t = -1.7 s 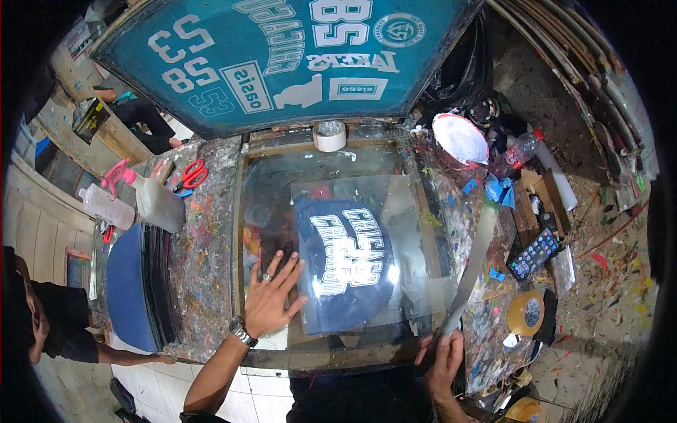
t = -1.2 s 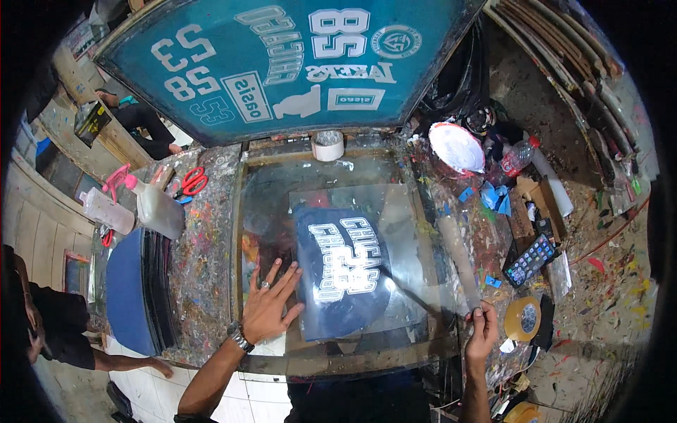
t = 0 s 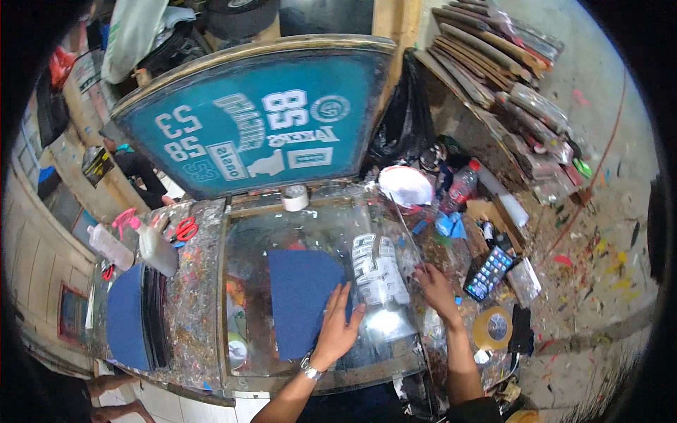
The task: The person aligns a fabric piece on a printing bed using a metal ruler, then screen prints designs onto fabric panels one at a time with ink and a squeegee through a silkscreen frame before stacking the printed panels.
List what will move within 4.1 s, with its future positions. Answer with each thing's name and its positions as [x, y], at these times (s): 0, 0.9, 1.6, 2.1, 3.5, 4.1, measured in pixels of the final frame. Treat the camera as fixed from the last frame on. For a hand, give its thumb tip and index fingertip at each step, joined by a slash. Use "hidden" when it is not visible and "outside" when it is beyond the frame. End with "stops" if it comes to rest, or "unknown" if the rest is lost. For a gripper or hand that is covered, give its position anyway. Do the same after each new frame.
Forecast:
clear film with Chicago lettering: [381, 277] [415, 274] [414, 277] [422, 280] stops
blue fabric panel: [305, 299] [305, 299] [305, 299] [305, 299] [318, 302] [309, 292]
left hand: [362, 305]/[346, 283] [412, 302]/[406, 278] [409, 294]/[397, 280] [409, 309]/[397, 295] [286, 333]/[282, 305] [286, 331]/[282, 304]
right hand: [420, 266]/[418, 266] [454, 338]/[455, 334] [422, 262]/[421, 269] [534, 280]/[540, 274] [284, 253]/[277, 248] [306, 350]/[292, 342]

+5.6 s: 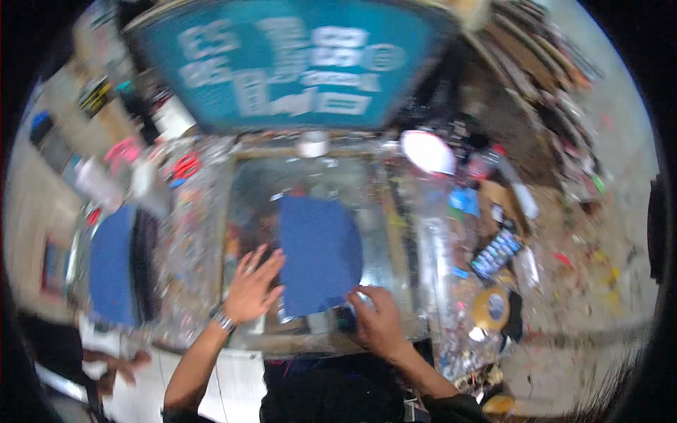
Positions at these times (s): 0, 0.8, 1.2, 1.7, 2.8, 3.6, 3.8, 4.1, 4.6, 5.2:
teal silkscreen frame: [291, 58] [291, 58] [291, 58] [291, 58] [291, 58] [280, 58] [285, 64] [282, 99] [280, 223] [281, 226]
small squeegee: [528, 268] [528, 268] [528, 268] [528, 268] [528, 268] [528, 268] [528, 268] [528, 268] [525, 285] [324, 265]
small whitish tape roll: [313, 143] [313, 143] [313, 143] [313, 143] [313, 143] [469, 244] [505, 308] [497, 303] stops
left hand: [281, 287]/[281, 255] [267, 288]/[267, 256] [274, 287]/[275, 256] unknown
right hand: [360, 307]/[350, 292] [523, 265]/[527, 257] [480, 275]/[481, 264] [368, 296]/[362, 284] [328, 180]/[329, 162] [453, 255]/[466, 259] [497, 311]/[504, 316] [522, 280]/[521, 290] [530, 302]/[530, 299] [322, 268]/[331, 250]

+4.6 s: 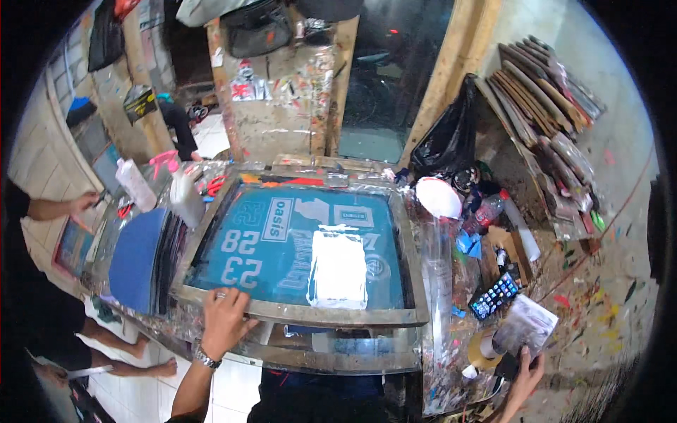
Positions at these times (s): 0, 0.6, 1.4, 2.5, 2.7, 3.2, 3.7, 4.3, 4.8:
teal silkscreen frame: [305, 249] [304, 250] [308, 257] [310, 252] [307, 238] [308, 145] [330, 120] [321, 129] [308, 130]
small squeegee: [526, 327] [340, 292] [338, 240] [334, 312] [337, 290] [336, 72] hidden hidden [376, 67]
blue fabric panel: hidden hidden hidden hidden hidden [334, 286] [304, 315] [129, 259] [143, 262]
left hand: [255, 319]/[246, 295] [284, 338]/[267, 311] [275, 340]/[257, 303] [272, 333]/[254, 318] [261, 313]/[238, 288] [305, 246]/[302, 230] [266, 343]/[243, 329] [84, 257]/[71, 248] [202, 187]/[179, 174]
right hand: [530, 344]/[531, 341] [337, 293]/[347, 278] [333, 246]/[343, 240] [334, 316]/[344, 302] [322, 293]/[353, 278] [333, 80]/[373, 110] [364, 44]/[385, 39] [369, 50]/[389, 62] [351, 63]/[385, 69]

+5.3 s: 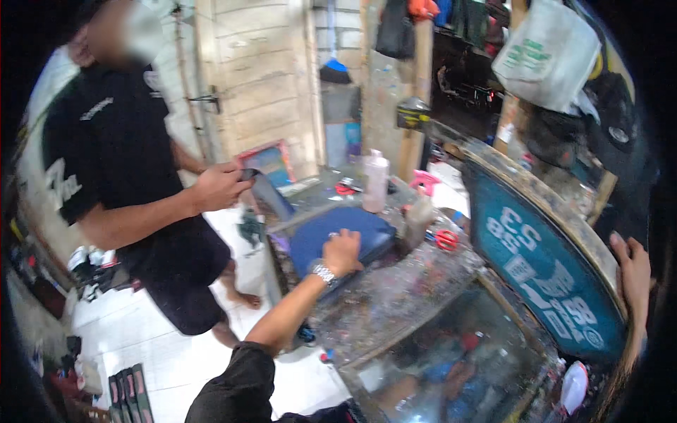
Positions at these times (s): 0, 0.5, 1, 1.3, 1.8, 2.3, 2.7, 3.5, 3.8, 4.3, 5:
teal silkscreen frame: [545, 264] [544, 277] [555, 278] [552, 291] [549, 285] [549, 298] [473, 358] [468, 357] [471, 359] [551, 307] [544, 279]
small squeegee: hidden hidden hidden hidden hidden hidden [469, 402] [479, 387] [443, 416] [598, 289] [609, 256]
gray fabric panel: hidden hidden [467, 387] [459, 398] [461, 392] [466, 391] hidden hidden hidden [464, 396] [447, 384]
left hand: [361, 265]/[353, 239] [365, 253]/[363, 254] [460, 356]/[458, 356] [446, 378]/[445, 362] [406, 418]/[423, 388] [409, 414]/[436, 377] [388, 384]/[408, 371] [387, 398]/[394, 382] [394, 394]/[399, 376] [486, 349]/[505, 332] [438, 346]/[445, 334]
right hand: [619, 237]/[633, 239] [614, 242]/[626, 243] [606, 236]/[612, 261] [614, 239]/[617, 262] [613, 235]/[617, 275] [592, 253]/[602, 291] [463, 404]/[482, 402] [476, 390]/[482, 388] [433, 421]/[450, 418] [579, 312]/[606, 288] [602, 257]/[615, 262]

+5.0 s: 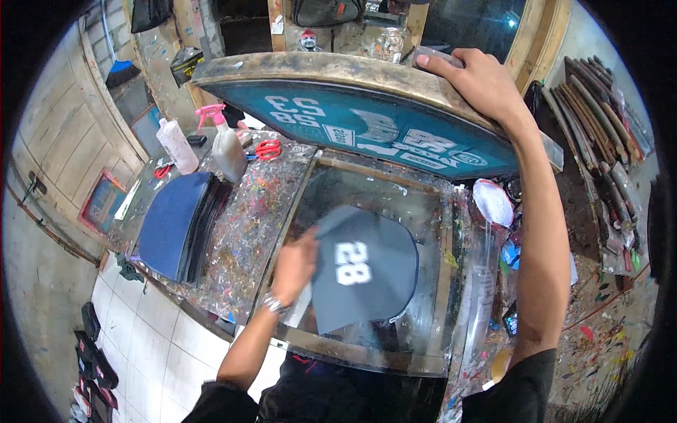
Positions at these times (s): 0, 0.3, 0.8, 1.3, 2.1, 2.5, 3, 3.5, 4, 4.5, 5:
teal silkscreen frame: [365, 116] [366, 118] [377, 113] [325, 204] [352, 237] [355, 238] [364, 176] [391, 130] [372, 118] [375, 121] [350, 233]
small squeegee: [437, 57] [433, 45] [444, 51] [400, 238] [390, 219] [376, 304] [417, 155] [439, 76] [440, 61] [443, 85] [380, 285]
gray fabric panel: [362, 266] [182, 209] [195, 217] stops
gray fabric panel: hidden [368, 262] [379, 263] [352, 301] hidden hidden [377, 269] [338, 249] [181, 211] stops
left hand: [315, 242]/[314, 227] [150, 205]/[136, 185] [348, 319]/[355, 289] [299, 261]/[275, 237] [298, 307]/[302, 316] [303, 307]/[306, 309] [341, 228]/[331, 206] [296, 235]/[293, 218] [344, 321]/[347, 282] [348, 320]/[353, 286] [298, 299]/[293, 299]
right hand: [422, 59]/[454, 63] [419, 45]/[460, 69] [426, 51]/[458, 65] [392, 239]/[424, 234] [390, 222]/[397, 215] [379, 312]/[385, 296] [404, 159]/[445, 161] [426, 74]/[459, 79] [423, 60]/[459, 74] [428, 79]/[459, 91] [377, 293]/[388, 278]

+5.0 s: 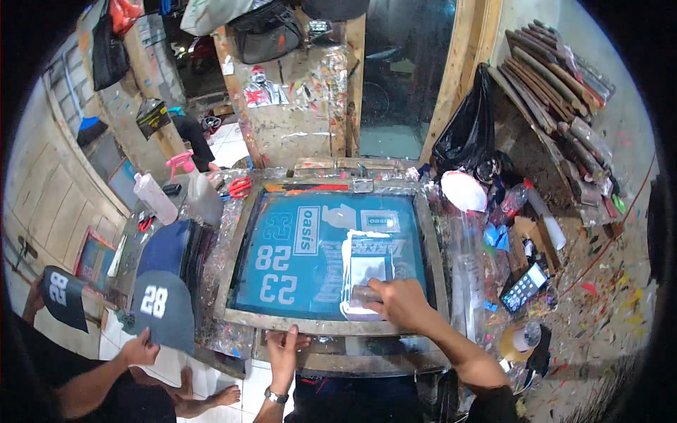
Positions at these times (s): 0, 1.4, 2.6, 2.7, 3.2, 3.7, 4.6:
teal silkscreen frame: [330, 254] [291, 207] [314, 162] [320, 161] [372, 202] [338, 257] [336, 253]
small squeegee: [367, 296] [376, 201] [376, 110] [375, 107] [348, 161] [347, 305] [356, 316]
blue fabric panel: hidden [357, 294] [164, 253] stops
left hand: [293, 324]/[289, 325] [333, 270]/[316, 244] [341, 335]/[338, 303] [341, 337]/[339, 307] [317, 313]/[302, 279] [267, 324]/[263, 323] [278, 330]/[278, 333]
right hand: [366, 304]/[372, 288] [360, 204]/[395, 190] [356, 109]/[395, 101] [353, 109]/[393, 101] [339, 161]/[376, 146] [354, 311]/[355, 296] [352, 326]/[361, 306]

